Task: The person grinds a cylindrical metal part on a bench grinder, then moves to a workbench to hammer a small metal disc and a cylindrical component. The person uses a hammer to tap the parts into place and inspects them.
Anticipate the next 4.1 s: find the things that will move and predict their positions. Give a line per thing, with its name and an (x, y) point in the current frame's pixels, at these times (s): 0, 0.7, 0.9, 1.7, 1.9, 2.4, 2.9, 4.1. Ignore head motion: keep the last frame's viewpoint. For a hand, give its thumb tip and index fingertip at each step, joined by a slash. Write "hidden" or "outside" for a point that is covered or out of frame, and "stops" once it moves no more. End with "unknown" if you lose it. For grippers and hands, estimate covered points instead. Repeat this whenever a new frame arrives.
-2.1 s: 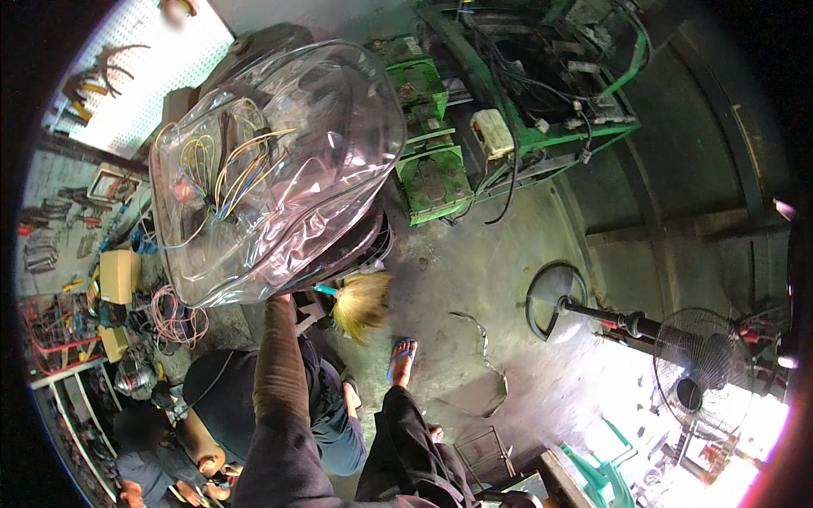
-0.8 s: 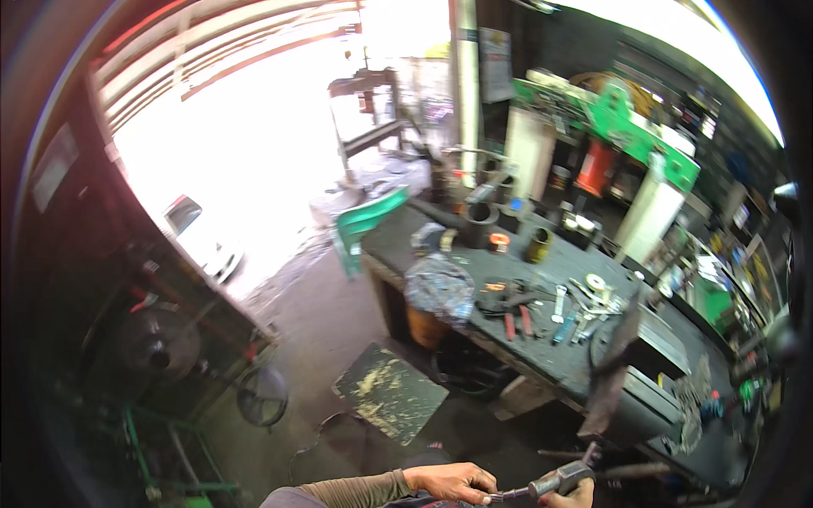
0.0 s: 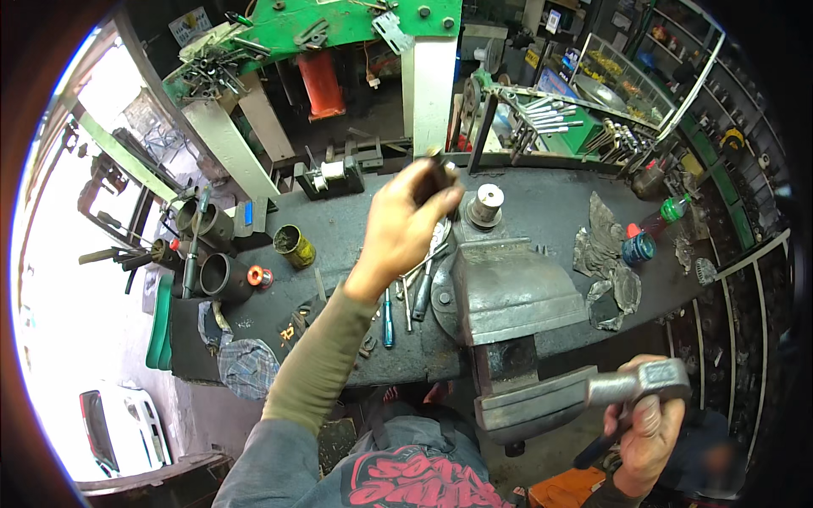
claw hammer with dark blue handle: (653, 384) (627, 223) (592, 174) (523, 126) (528, 115) (520, 121) (517, 134) (521, 132)
dark steel punch: (441, 171) (497, 166) (498, 172) (497, 174) (504, 169) (498, 173) stops
left hand: (456, 197)/(453, 183) (502, 179)/(501, 171) (498, 183)/(499, 174) stops
right hand: (647, 403)/(632, 367) (624, 232)/(617, 236) (585, 183)/(584, 180) (502, 143)/(513, 131) (517, 121)/(532, 118) (504, 128)/(516, 125) (505, 138)/(518, 128) (510, 139)/(524, 132)

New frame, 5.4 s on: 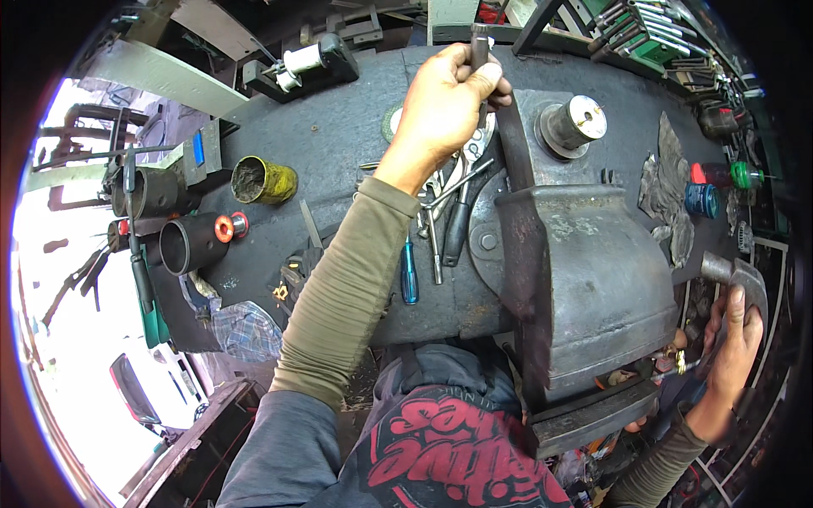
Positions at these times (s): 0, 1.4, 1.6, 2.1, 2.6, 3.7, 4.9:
claw hammer with dark blue handle: (742, 281) (725, 334) (742, 323) (785, 217) hidden hidden (717, 55)
dark steel punch: (480, 56) (576, 22) (618, 73) (623, 96) (622, 93) (618, 91) (614, 90)
left hand: (500, 67)/(501, 66) (605, 51)/(601, 43) (633, 94)/(630, 87) (625, 120)/(628, 103) (633, 121)/(625, 98) (624, 118)/(620, 93) (626, 121)/(618, 92)
right hand: (739, 284)/(721, 300) (717, 335)/(704, 333) (736, 324)/(712, 338) (770, 218)/(753, 190) (706, 70)/(712, 60) (702, 48)/(706, 46) (690, 59)/(696, 51)

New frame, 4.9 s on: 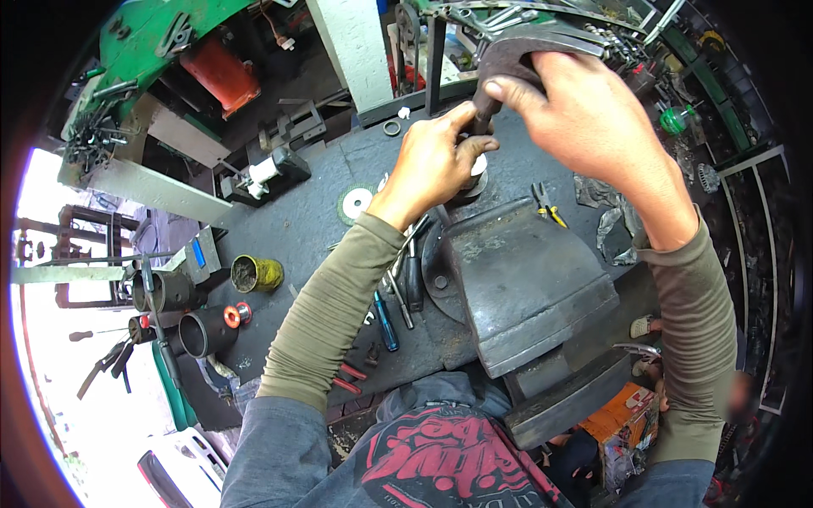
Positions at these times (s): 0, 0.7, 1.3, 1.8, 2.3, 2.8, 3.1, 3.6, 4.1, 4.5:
claw hammer with dark blue handle: (523, 48) (536, 13) (534, 8) (521, 33) (524, 52) (522, 49) (522, 48) (526, 18) (645, 153) (691, 299)
dark steel punch: (479, 127) (471, 130) (473, 126) (474, 124) (475, 129) (476, 128) (477, 127) (470, 128) (416, 78) (439, 161)
left hand: (496, 147)/(483, 127) (487, 151)/(478, 132) (487, 148)/(479, 128) (490, 146)/(478, 129) (489, 149)/(479, 131) (489, 148)/(480, 129) (489, 146)/(479, 130) (487, 148)/(477, 132) (438, 76)/(436, 78) (473, 191)/(448, 142)
right hand: (492, 77)/(511, 58) (503, 51)/(522, 41) (497, 50)/(521, 41) (498, 66)/(515, 56) (503, 74)/(521, 60) (499, 62)/(517, 51) (500, 64)/(515, 58) (497, 54)/(516, 46) (620, 161)/(602, 169) (686, 298)/(668, 310)

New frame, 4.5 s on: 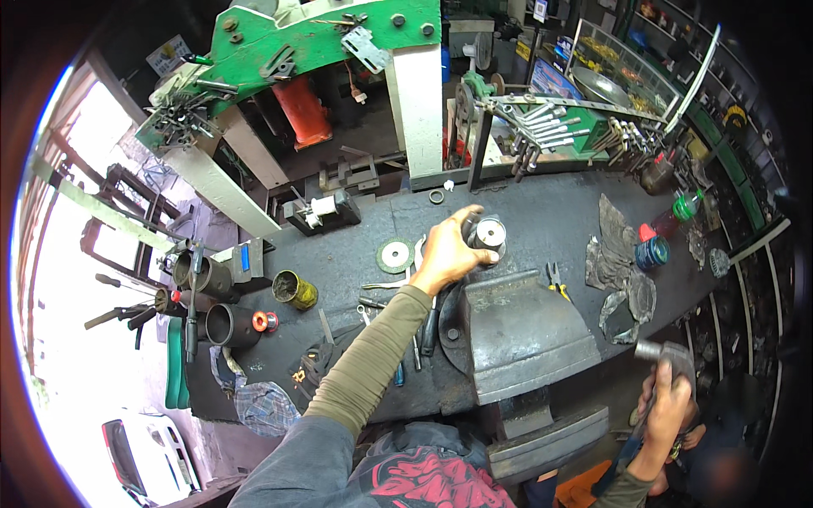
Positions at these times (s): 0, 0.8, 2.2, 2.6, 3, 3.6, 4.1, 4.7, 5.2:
claw hammer with dark blue handle: (672, 359) (664, 382) (613, 403) (615, 401) (615, 400) (617, 398) (618, 399) (616, 407) (622, 399)
dark steel punch: (467, 229) (348, 364) (365, 410) (378, 420) (388, 432) (383, 435) (382, 442) (402, 420) (390, 415)
cylindrical metal hub with grooved pulley: (488, 236) (418, 388) (332, 357) (346, 363) (361, 378) (364, 384) (355, 388) (364, 359) (338, 370)
left hand: (491, 257)/(477, 215) (417, 437)/(427, 349) (310, 327)/(347, 318) (313, 327)/(359, 317) (305, 337)/(387, 335) (336, 366)/(384, 340) (303, 349)/(396, 345) (330, 332)/(380, 321) (299, 326)/(360, 306)
right hand: (666, 357)/(651, 371) (661, 387)/(640, 401) (621, 409)/(597, 415) (623, 409)/(599, 412) (629, 404)/(600, 409) (632, 402)/(604, 396) (633, 402)/(605, 406) (626, 410)/(596, 404) (637, 405)/(610, 395)

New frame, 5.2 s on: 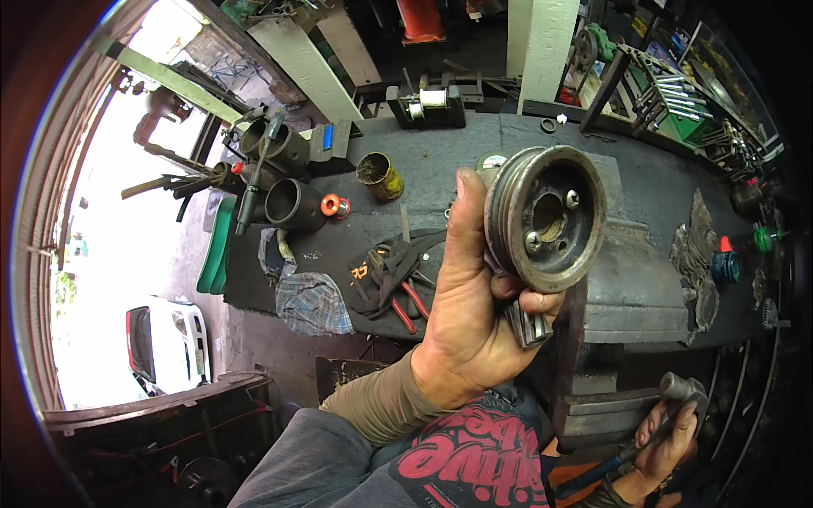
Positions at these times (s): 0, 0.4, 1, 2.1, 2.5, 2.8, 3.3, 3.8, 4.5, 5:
claw hammer with dark blue handle: (686, 394) (687, 392) (687, 392) (679, 397) (677, 401) (677, 403) (679, 410) (682, 406) (752, 210) (683, 110)
dark steel punch: (525, 320) (521, 319) (519, 325) (521, 334) (516, 188) (575, 151) (566, 137) (628, 132) (635, 156) (630, 153)
cylindrical metal hub with grooved pulley: (539, 218) (535, 224) (535, 233) (539, 250) (577, 215) (600, 163) (608, 185) stops
left hand: (437, 176)/(528, 172) (439, 186)/(533, 187) (482, 195)/(533, 215) (471, 194)/(549, 215) (578, 196)/(566, 186) (608, 189)/(591, 153) (594, 152)/(586, 143) (643, 143)/(639, 144) (632, 166)/(631, 158) (638, 167)/(635, 154)
right hand: (698, 404)/(676, 386) (699, 404)/(685, 380) (699, 402)/(671, 395) (689, 407)/(666, 395) (684, 408)/(661, 400) (682, 410)/(659, 400) (679, 414)/(659, 433) (687, 411)/(662, 408) (736, 212)/(730, 211) (660, 122)/(676, 117)

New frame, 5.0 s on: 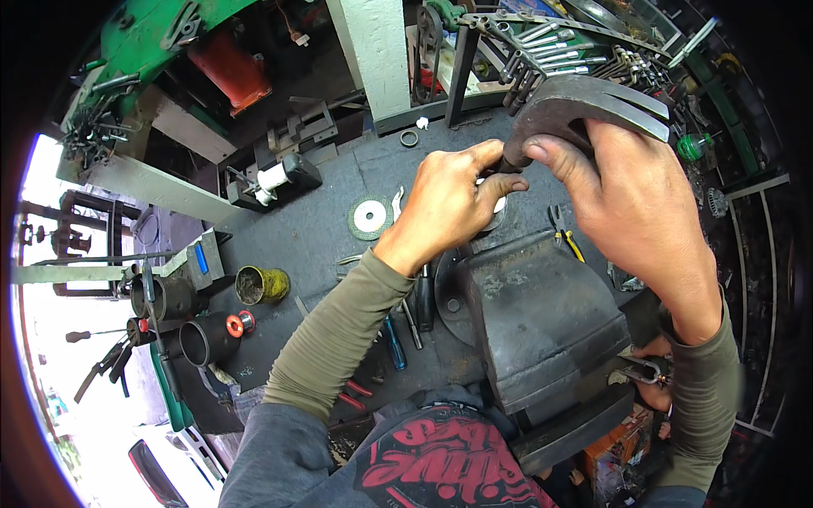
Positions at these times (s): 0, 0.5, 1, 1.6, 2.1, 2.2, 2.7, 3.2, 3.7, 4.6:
claw hammer with dark blue handle: (574, 104) (605, 62) (576, 94) (599, 98) (581, 111) (571, 105) (590, 100) (602, 45) (585, 92) (574, 92)
right hand: (538, 143)/(562, 115) (547, 119)/(574, 103) (547, 137)/(559, 116) (554, 139)/(572, 117) (543, 138)/(559, 105) (533, 144)/(549, 114) (547, 131)/(563, 110) (543, 97)/(562, 80) (545, 133)/(561, 110) (538, 131)/(551, 103)

